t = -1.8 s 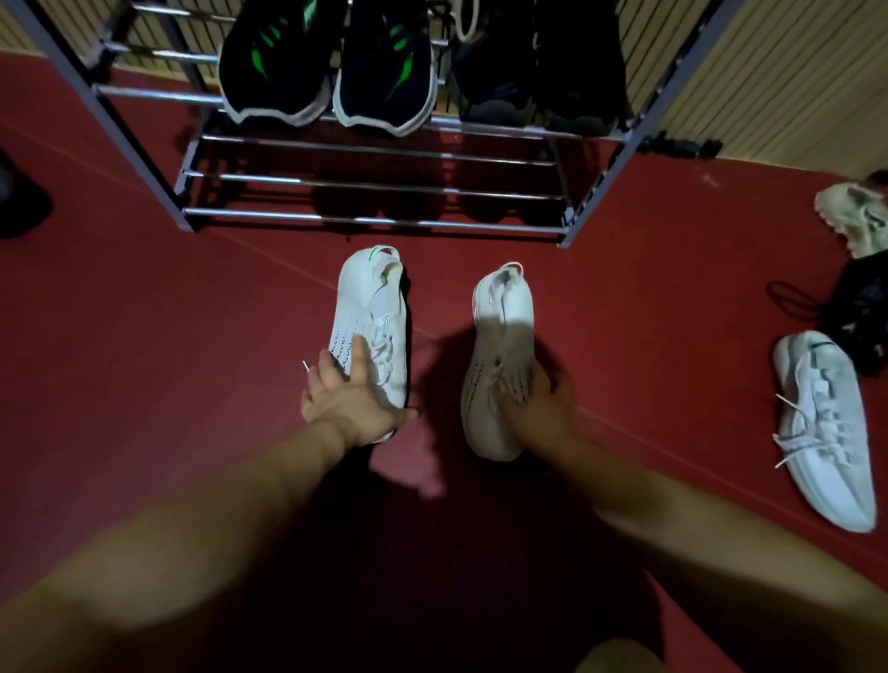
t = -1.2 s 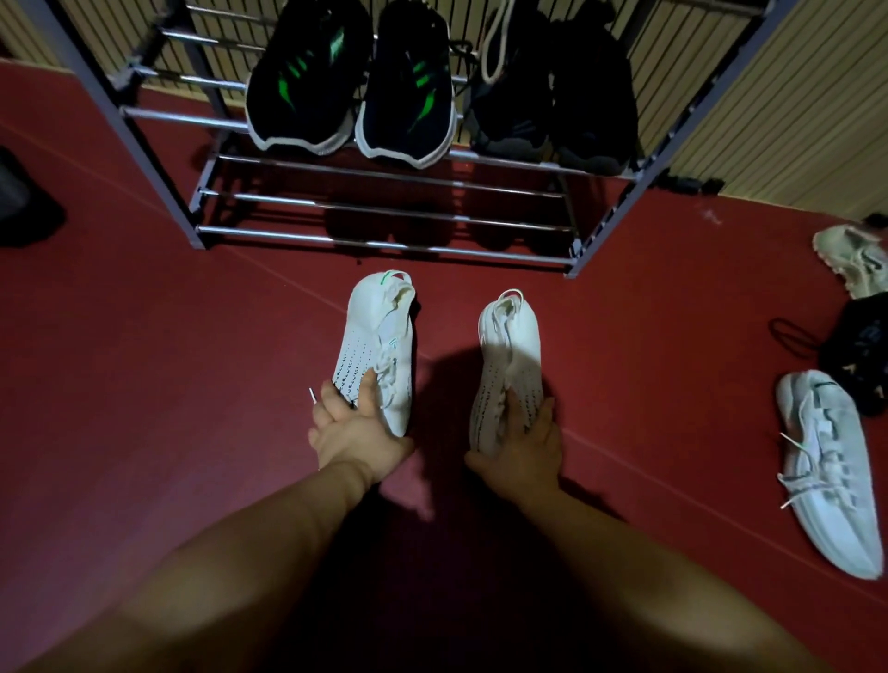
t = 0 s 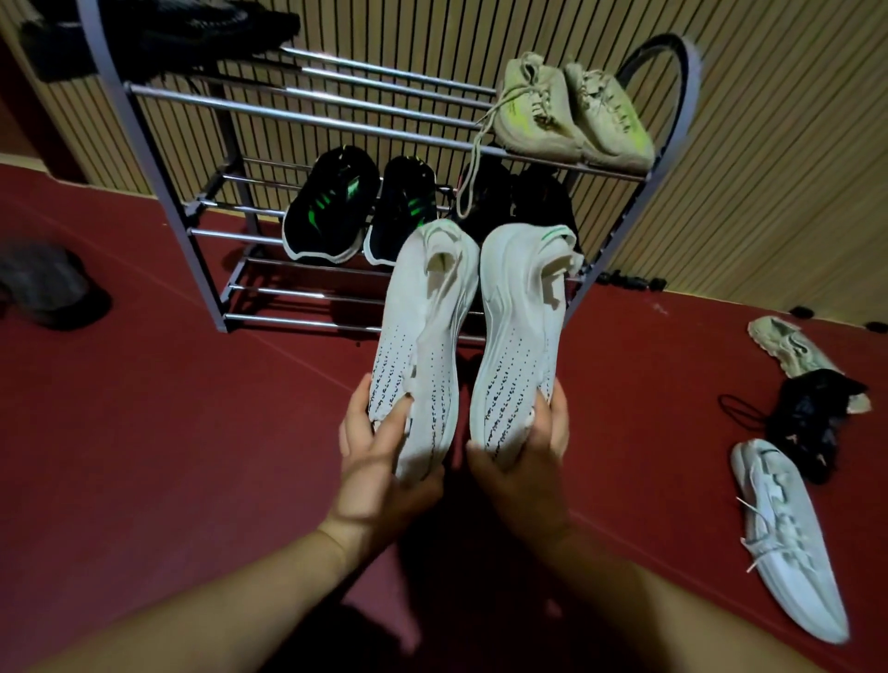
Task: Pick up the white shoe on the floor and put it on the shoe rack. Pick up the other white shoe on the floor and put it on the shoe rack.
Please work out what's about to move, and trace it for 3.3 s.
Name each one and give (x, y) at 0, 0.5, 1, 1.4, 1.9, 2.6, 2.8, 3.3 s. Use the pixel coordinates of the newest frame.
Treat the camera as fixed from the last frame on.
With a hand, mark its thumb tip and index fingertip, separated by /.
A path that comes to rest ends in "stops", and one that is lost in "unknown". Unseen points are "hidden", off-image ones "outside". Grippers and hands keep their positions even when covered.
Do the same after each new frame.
white knit sneaker: (422, 347) (380, 156) (364, 35) (360, 65) (363, 64) (366, 88) hidden hidden
white knit sneaker: (520, 340) (524, 146) (478, 35) (426, 73) (442, 72) (459, 102) hidden hidden
white lace-up sneaker: (788, 538) (788, 538) (788, 538) (788, 538) (788, 538) (788, 538) (788, 538) (779, 513)
left hand: (451, 456)/(427, 379) (425, 305)/(385, 227) (410, 144)/(371, 60) (370, 144)/(376, 84) (359, 126)/(372, 94) (442, 381)/(418, 302) (471, 468)/(461, 403) (542, 508)/(517, 440)
right hand: (463, 443)/(524, 375) (458, 288)/(525, 224) (435, 144)/(498, 67) (413, 104)/(435, 50) (428, 108)/(452, 110) (517, 346)/(526, 300) (611, 427)/(630, 381) (733, 533)/(819, 532)

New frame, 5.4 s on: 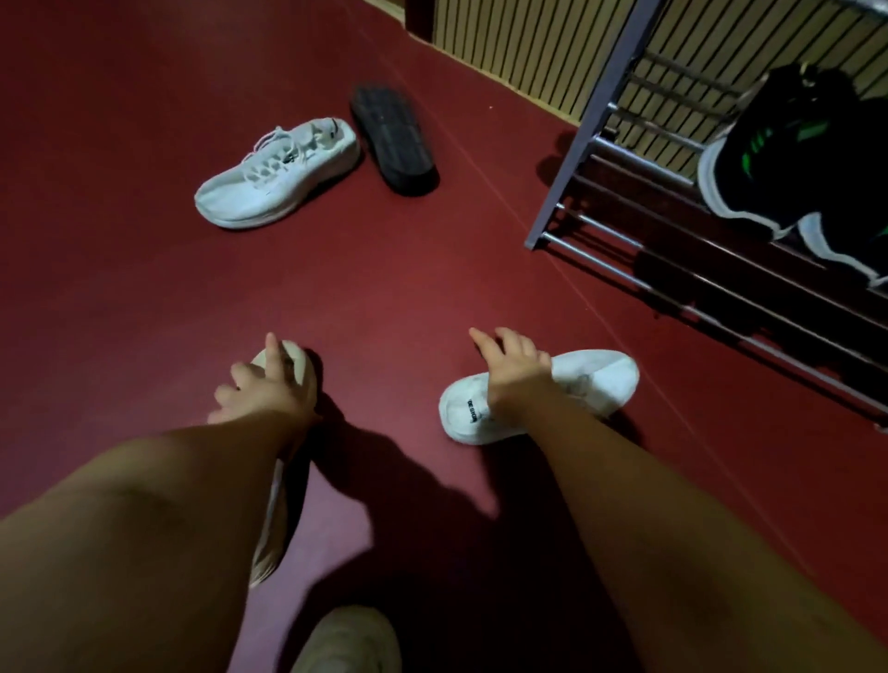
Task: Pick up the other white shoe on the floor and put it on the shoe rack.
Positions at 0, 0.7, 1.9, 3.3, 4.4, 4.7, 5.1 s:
white lace-up sneaker: (541, 395) (486, 393) (486, 393) (486, 393) (548, 395) (584, 434) (606, 429)
white lace-up sneaker: (277, 172) (277, 172) (292, 165) (674, 414) (679, 496) (705, 515) (714, 513)
left hand: (319, 396)/(272, 336) (362, 318)/(328, 304) (319, 213)/(293, 157) (635, 452)/(652, 369) (514, 416)/(540, 350) (568, 422)/(607, 419) (611, 527)/(577, 418)
right hand: (486, 384)/(480, 327) (403, 304)/(417, 269) (371, 270)/(392, 231) (702, 447)/(752, 410) (713, 449)/(726, 417) (740, 447)/(756, 418) (644, 504)/(712, 478)

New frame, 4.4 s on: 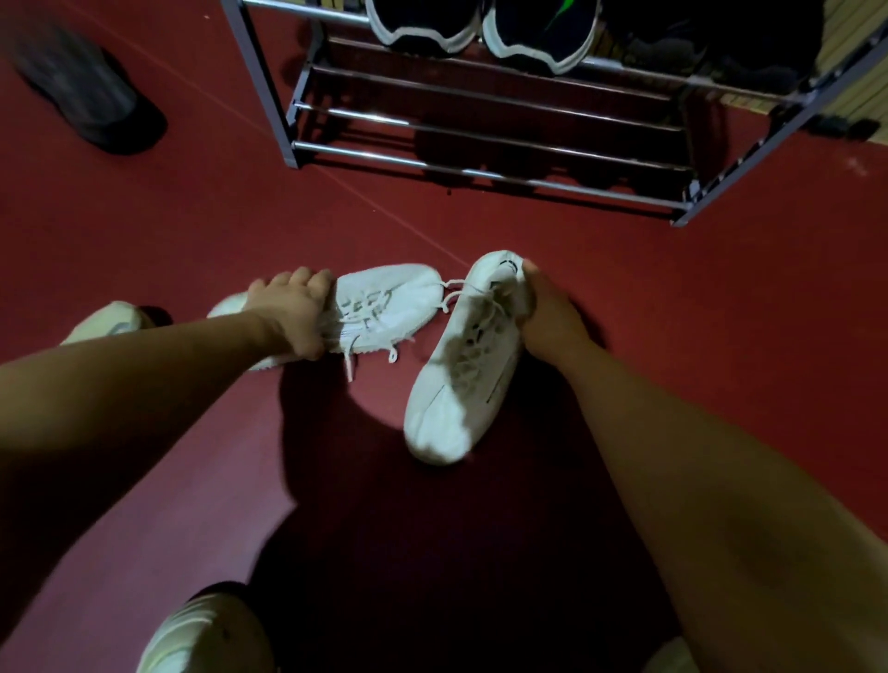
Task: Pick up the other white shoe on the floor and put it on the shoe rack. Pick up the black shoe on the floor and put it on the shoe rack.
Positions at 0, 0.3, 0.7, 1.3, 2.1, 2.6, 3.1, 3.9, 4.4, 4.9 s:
white lace-up sneaker: (340, 314) (367, 336) (387, 323) (405, 299) (443, 241) (484, 165) (573, 150) (596, 152) (590, 157) (590, 157)
white lace-up sneaker: (469, 358) (505, 365) (505, 360) (492, 298) (537, 255) (647, 181) (657, 161) stops
left hand: (321, 348)/(327, 271) (359, 331)/(407, 314) (435, 413)/(379, 324) (430, 388)/(385, 309) (457, 328)/(416, 265) (513, 225)/(461, 181) (592, 222)/(566, 153) (600, 211)/(596, 169) (629, 257)/(611, 184) (804, 392)/(750, 313)
right hand: (507, 301)/(516, 266) (531, 289)/(546, 256) (468, 379)/(524, 328) (462, 343)/(513, 295) (507, 327)/(530, 287) (613, 269)/(635, 226) (624, 229)/(642, 201) (640, 204)/(652, 169) (681, 279)/(688, 222) outside

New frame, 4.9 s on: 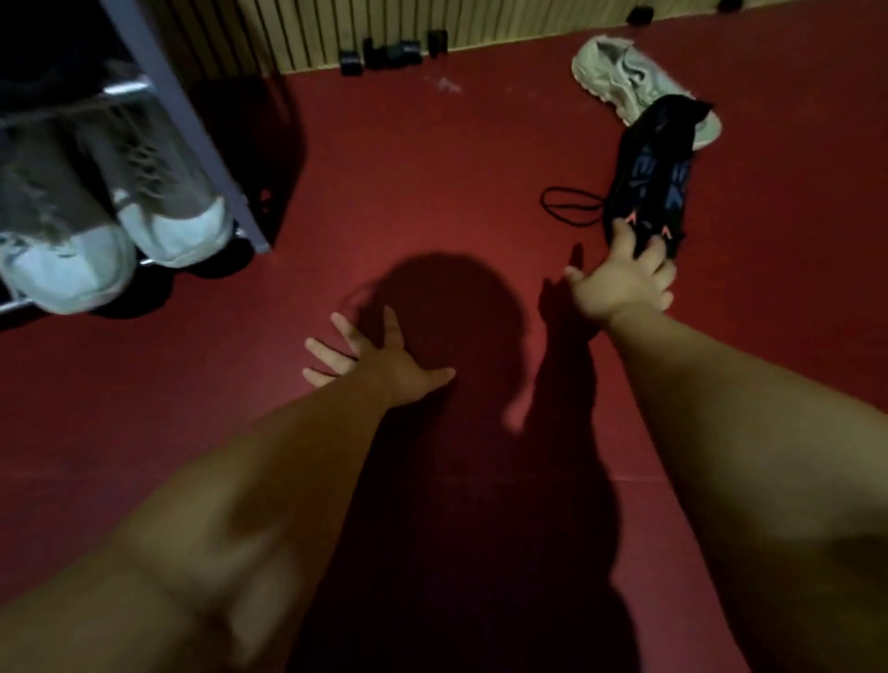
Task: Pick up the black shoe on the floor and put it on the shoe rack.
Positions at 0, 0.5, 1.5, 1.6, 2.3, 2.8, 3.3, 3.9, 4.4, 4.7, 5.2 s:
black shoe with orange marks: (655, 173) (651, 177) (500, 270) (472, 275) (182, 410) outside outside stops
left hand: (460, 375)/(386, 308) (479, 370)/(385, 295) (463, 390)/(393, 298) (427, 425)/(377, 323) outside outside outside outside outside outside outside
right hand: (567, 266)/(620, 219) (610, 244)/(647, 222) (471, 319)/(520, 250) (441, 330)/(492, 260) (103, 507)/(181, 406) outside outside outside outside outside outside

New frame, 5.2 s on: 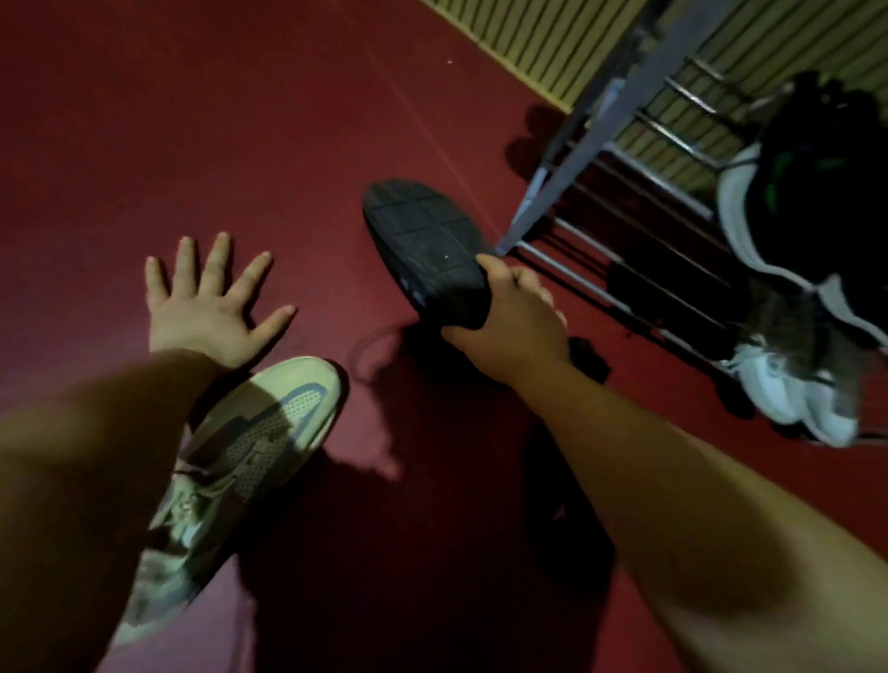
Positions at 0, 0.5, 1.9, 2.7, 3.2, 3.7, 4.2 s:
black shoe with orange marks: (569, 479) (569, 479) (574, 461) (560, 411) (561, 399) (590, 385) (658, 320)
black shoe with orange marks: (433, 257) (655, 385) (669, 483) (643, 449) (641, 443) (689, 437) (743, 351)
left hand: (293, 306)/(264, 253) (532, 378)/(566, 268) (622, 473)/(606, 399) (559, 500)/(569, 404) (587, 511)/(562, 412) (631, 481)/(574, 401) (683, 402)/(634, 317)
right hand: (444, 322)/(479, 250) (668, 416)/(661, 346) (702, 494)/(693, 483) (624, 476)/(663, 441) (594, 526)/(633, 453) (689, 522)/(670, 456) (720, 384)/(733, 346)

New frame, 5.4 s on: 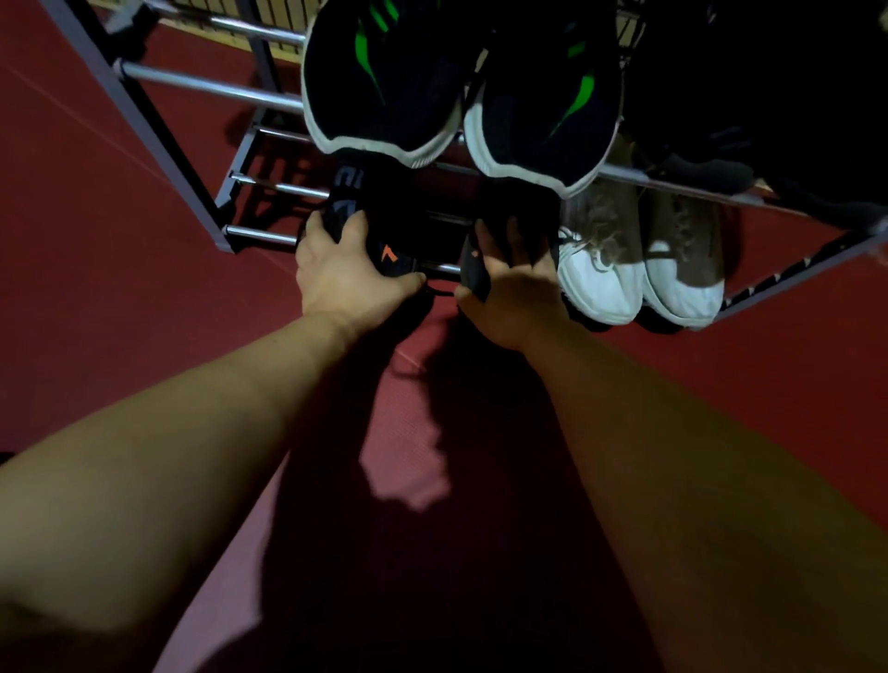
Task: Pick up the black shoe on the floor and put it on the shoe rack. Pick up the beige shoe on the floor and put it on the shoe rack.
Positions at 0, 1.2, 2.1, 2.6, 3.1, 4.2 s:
black shoe with orange marks: (372, 222) (420, 223) (420, 223) (420, 223) (420, 223) hidden
beige sneaker with grey trim: hidden outside (381, 587) (532, 594) (566, 634) hidden
left hand: (421, 268)/(362, 206) (12, 598)/outside (359, 632)/(469, 642) outside/(619, 615) (790, 502)/(788, 400) outside
right hand: (458, 285)/(473, 218) (303, 453)/(312, 370) (556, 524)/(608, 445) (729, 604)/(795, 545) outside outside

